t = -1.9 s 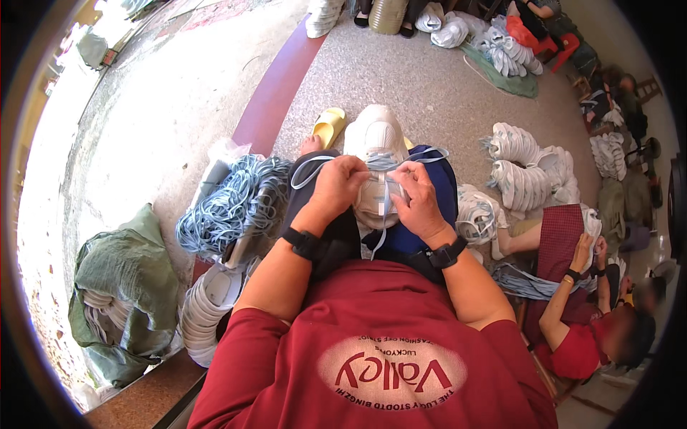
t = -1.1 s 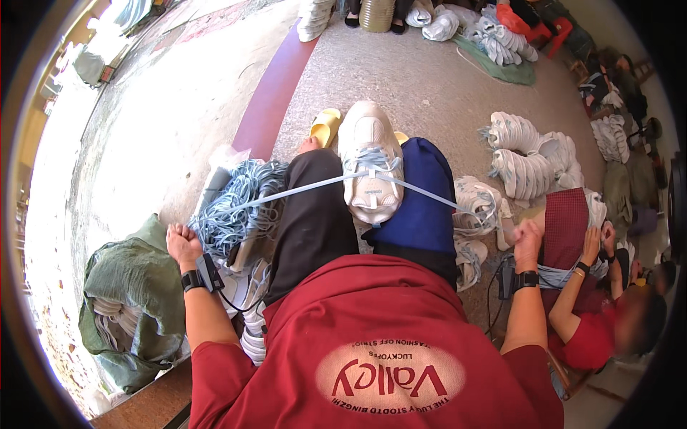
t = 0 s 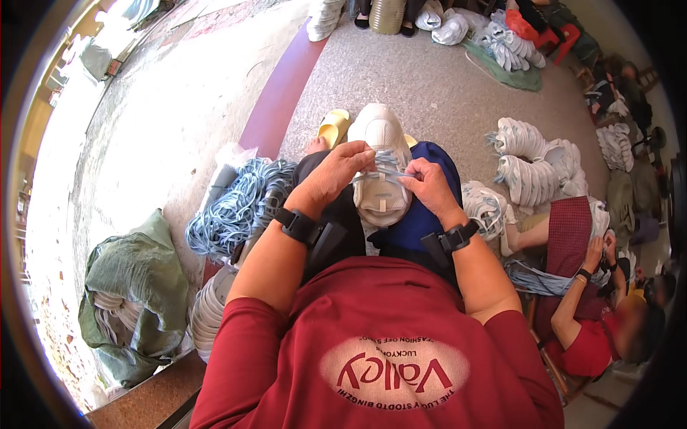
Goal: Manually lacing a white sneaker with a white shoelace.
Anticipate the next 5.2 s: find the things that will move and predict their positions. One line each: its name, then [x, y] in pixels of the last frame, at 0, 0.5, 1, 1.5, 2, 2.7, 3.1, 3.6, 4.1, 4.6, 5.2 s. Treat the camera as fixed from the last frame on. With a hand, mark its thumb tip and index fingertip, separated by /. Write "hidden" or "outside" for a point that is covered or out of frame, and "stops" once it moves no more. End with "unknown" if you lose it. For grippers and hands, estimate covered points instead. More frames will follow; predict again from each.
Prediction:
left hand: [374, 159]/[372, 163] [344, 153]/[341, 159] [353, 164]/[344, 169] [287, 169]/[282, 171] [329, 197]/[326, 183] [355, 183]/[358, 175] [366, 183]/[366, 179] [362, 174]/[356, 181] [355, 175]/[348, 180] [357, 176]/[354, 172] [352, 196]/[351, 195]
right hand: [399, 181]/[406, 179] [399, 181]/[405, 181] [405, 178]/[407, 168] [474, 191]/[477, 184] [418, 177]/[412, 174] [398, 172]/[393, 171] [403, 176]/[399, 173] [389, 175]/[401, 175] [400, 174]/[409, 176] [411, 170]/[414, 173] [418, 195]/[411, 192]

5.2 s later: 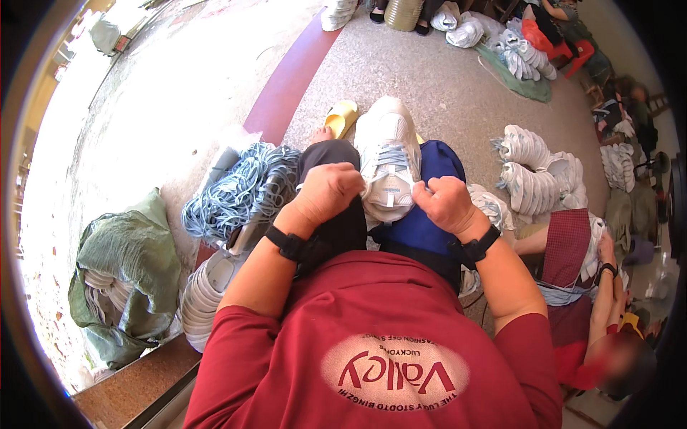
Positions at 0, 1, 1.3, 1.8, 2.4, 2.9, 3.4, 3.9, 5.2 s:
left hand: [359, 187]/[358, 186] [227, 258]/[227, 259] [242, 255]/[238, 260] [361, 194]/[356, 195] [363, 167]/[355, 171] [365, 171]/[359, 176] [400, 176]/[395, 178] [353, 196]/[350, 194] [371, 171]/[365, 172]
right hand: [425, 192]/[419, 189] [490, 297]/[487, 300] [476, 308]/[475, 309] [423, 219]/[428, 214] [411, 164]/[420, 169] [404, 168]/[411, 169] [412, 169]/[409, 167] [410, 174]/[411, 173] [385, 174]/[378, 167]

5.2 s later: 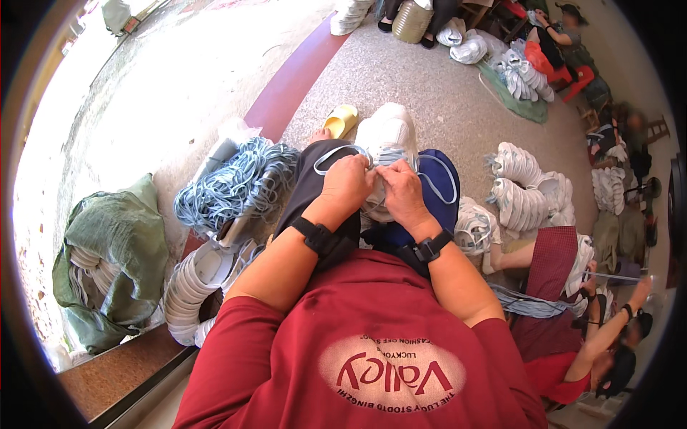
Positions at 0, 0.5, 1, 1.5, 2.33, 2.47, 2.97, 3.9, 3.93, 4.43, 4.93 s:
left hand: [370, 173]/[364, 173] [365, 172]/[363, 166] [391, 188]/[379, 186] [265, 191]/[266, 188] [367, 172]/[365, 170] [359, 169]/[358, 166] [290, 151]/[289, 146] [206, 218]/[206, 217] [206, 221]/[206, 221] [328, 203]/[324, 209] [360, 165]/[353, 169]
right hand: [383, 177]/[378, 169] [385, 175]/[388, 175] [423, 203]/[424, 213] [478, 239]/[481, 240] [413, 174]/[409, 181] [411, 184]/[412, 185] [491, 205]/[496, 198] [497, 270]/[497, 274] [494, 269]/[495, 273] [417, 208]/[418, 207] [405, 172]/[411, 177]

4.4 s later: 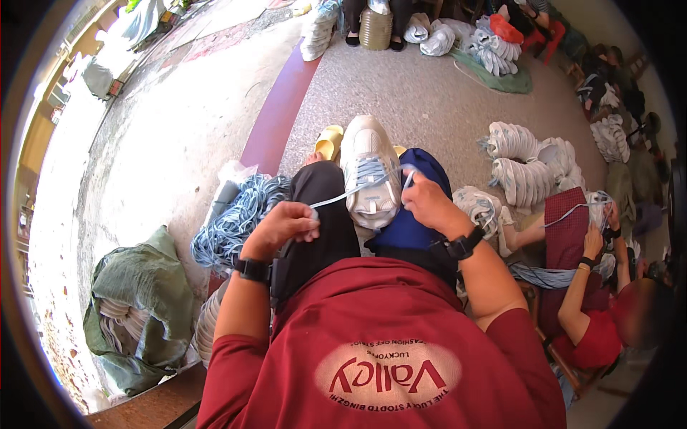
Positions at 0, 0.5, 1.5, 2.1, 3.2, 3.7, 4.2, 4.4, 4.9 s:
left hand: [320, 220]/[317, 226] [342, 178]/[337, 184] [381, 202]/[381, 200] [345, 185]/[343, 185] [350, 186]/[345, 186] [355, 179]/[351, 174] [345, 197]/[342, 199] [271, 207]/[267, 207] [259, 222]/[258, 221]
right hand: [406, 207]/[408, 205] [388, 175]/[395, 178] [397, 187]/[398, 191] [366, 196]/[364, 192] [359, 190]/[360, 189] [405, 181]/[406, 185] [450, 195]/[451, 202] [474, 205]/[472, 208] [488, 211]/[487, 208]

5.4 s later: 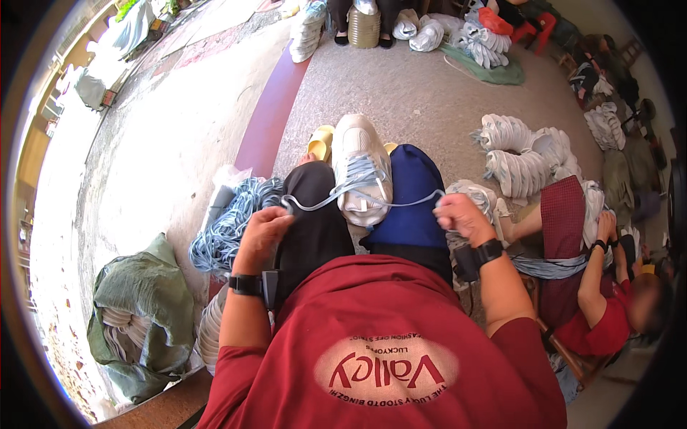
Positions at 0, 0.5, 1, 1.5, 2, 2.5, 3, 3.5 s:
left hand: [290, 219]/[287, 222] [371, 199]/[369, 200] [365, 207]/[363, 209] [367, 206]/[365, 206] [372, 204]/[368, 205] [372, 196]/[373, 189] [343, 211]/[341, 211] [341, 195]/[340, 194]
right hand: [440, 212]/[445, 214] [398, 175]/[403, 179] [429, 157]/[432, 161] [386, 181]/[392, 188] [383, 182]/[393, 187] [380, 193]/[385, 191] [385, 195]/[391, 194] [360, 197]/[357, 193]

